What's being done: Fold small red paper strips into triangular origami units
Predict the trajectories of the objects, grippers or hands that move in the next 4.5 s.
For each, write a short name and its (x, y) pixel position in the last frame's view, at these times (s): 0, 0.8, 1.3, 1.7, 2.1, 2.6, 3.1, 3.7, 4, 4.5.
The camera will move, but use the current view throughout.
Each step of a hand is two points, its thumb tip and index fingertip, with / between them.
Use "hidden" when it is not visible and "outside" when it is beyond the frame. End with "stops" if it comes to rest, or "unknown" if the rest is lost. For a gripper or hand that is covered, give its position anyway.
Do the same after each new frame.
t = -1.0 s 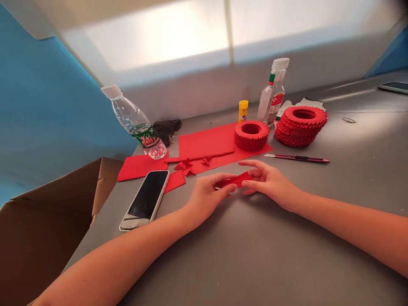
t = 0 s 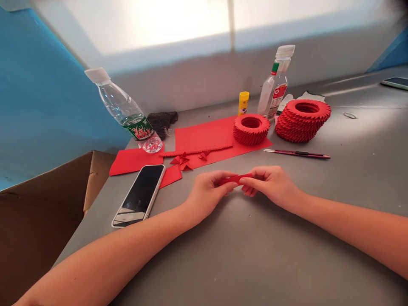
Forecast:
small red paper strip (origami unit): (235, 178) (237, 179) (235, 178) (241, 164) (231, 169) (237, 185) (241, 181) (238, 188) (237, 182) (237, 178)
left hand: (238, 184)/(239, 178) (238, 184)/(240, 179) (238, 184)/(230, 154) (224, 168)/(214, 148) (231, 170)/(233, 178) (235, 190)/(233, 196) (239, 187)/(239, 191) (240, 191)/(242, 195) (233, 183)/(238, 187) (234, 182)/(241, 177)
right hand: (242, 180)/(242, 185) (242, 183)/(237, 183) (243, 179)/(237, 168) (254, 166)/(251, 166) (244, 185)/(234, 178) (240, 188)/(240, 189) (242, 183)/(236, 172) (242, 185)/(239, 188) (244, 179)/(238, 182) (246, 176)/(247, 181)

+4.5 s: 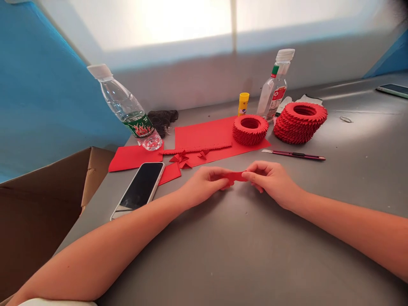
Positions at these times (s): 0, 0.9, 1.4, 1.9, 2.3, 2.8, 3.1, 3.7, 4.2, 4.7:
small red paper strip (origami unit): (235, 177) (234, 185) (233, 186) (233, 186) (234, 186) (236, 185) (234, 186) (233, 186) (239, 186) (237, 188)
left hand: (232, 181)/(239, 176) (231, 186)/(231, 184) (230, 186)/(230, 184) (231, 187)/(230, 184) (232, 186)/(232, 184) (234, 187)/(233, 181) (233, 186)/(234, 182) (235, 190)/(232, 183) (233, 184)/(228, 186) (236, 190)/(233, 189)
right hand: (244, 174)/(245, 180) (247, 188)/(237, 191) (246, 190)/(237, 190) unknown

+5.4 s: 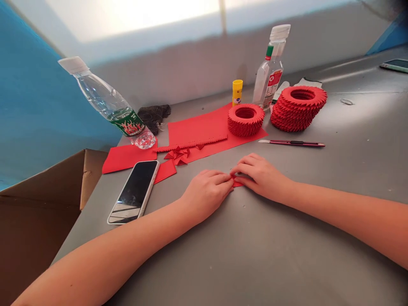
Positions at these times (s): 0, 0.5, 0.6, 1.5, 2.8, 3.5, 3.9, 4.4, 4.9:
small red paper strip (origami unit): (236, 182) (236, 182) (236, 182) (234, 182) (228, 172) (227, 174) (225, 176) stops
left hand: (234, 187)/(234, 184) (233, 188)/(235, 184) (233, 188)/(235, 184) (231, 203)/(227, 202) (232, 177)/(226, 152) (233, 178)/(227, 153) (232, 175)/(226, 153) (233, 177)/(229, 156) (234, 179)/(233, 160)
right hand: (236, 178)/(232, 176) (236, 178)/(232, 177) (236, 178)/(232, 177) (237, 188)/(235, 183) (238, 171)/(237, 173) (238, 170)/(236, 174) (242, 175)/(238, 177) (237, 183)/(238, 179) (236, 180)/(233, 173)

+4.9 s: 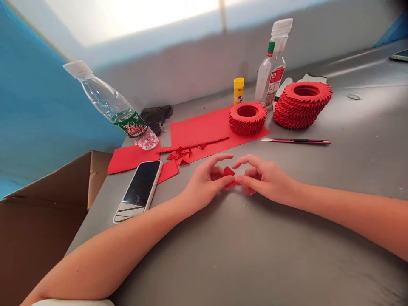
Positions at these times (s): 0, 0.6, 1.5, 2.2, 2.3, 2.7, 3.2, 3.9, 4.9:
small red paper strip (origami unit): (230, 177) (234, 182) (236, 183) (233, 172) (233, 172) (234, 170) (228, 146) (230, 146) (245, 122)
left hand: (237, 178)/(235, 159) (241, 183)/(238, 157) (237, 184)/(238, 156) (232, 170)/(233, 160) (233, 170)/(233, 161) (237, 169)/(239, 167) (231, 146)/(231, 146) (229, 150)/(229, 144) (221, 141)/(218, 135)
right hand: (239, 180)/(236, 172) (244, 182)/(232, 178) (240, 178)/(242, 181) (244, 167)/(236, 163) (242, 167)/(238, 169) (241, 164)/(241, 171) (233, 145)/(230, 147) (233, 146)/(232, 148) (248, 118)/(247, 125)

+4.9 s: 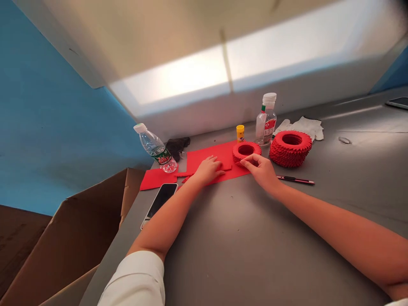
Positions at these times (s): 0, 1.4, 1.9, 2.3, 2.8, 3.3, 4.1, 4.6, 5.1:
small red paper strip (origami unit): (241, 162) (194, 209) (194, 212) (195, 211) (195, 212) (197, 212) (199, 210) hidden hidden
long chain of red origami units: (203, 172) (155, 236) (157, 235) stops
left hand: (225, 171)/(223, 166) (191, 219)/(192, 204) (191, 221)/(193, 206) (191, 220)/(192, 206) (193, 220)/(193, 206) (194, 220)/(195, 207) (198, 218)/(199, 205) (197, 217)/(199, 205) (195, 216)/(196, 201)
right hand: (242, 160)/(243, 164) (197, 207)/(195, 206) (196, 210)/(195, 210) (196, 209)/(196, 209) (198, 209)/(197, 211) (200, 212)/(197, 213) (201, 209)/(203, 213) (201, 196)/(204, 200) (207, 179)/(209, 180)

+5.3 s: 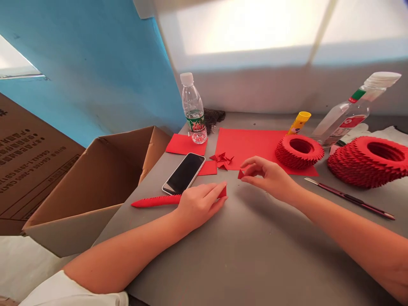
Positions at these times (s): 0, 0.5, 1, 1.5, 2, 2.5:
red triangular origami unit: (241, 174) (232, 195) (233, 196) stops
left hand: (221, 198)/(227, 184) (222, 200)/(230, 187) (222, 202)/(230, 189) stops
right hand: (244, 177)/(242, 172) (237, 194)/(233, 199) stops

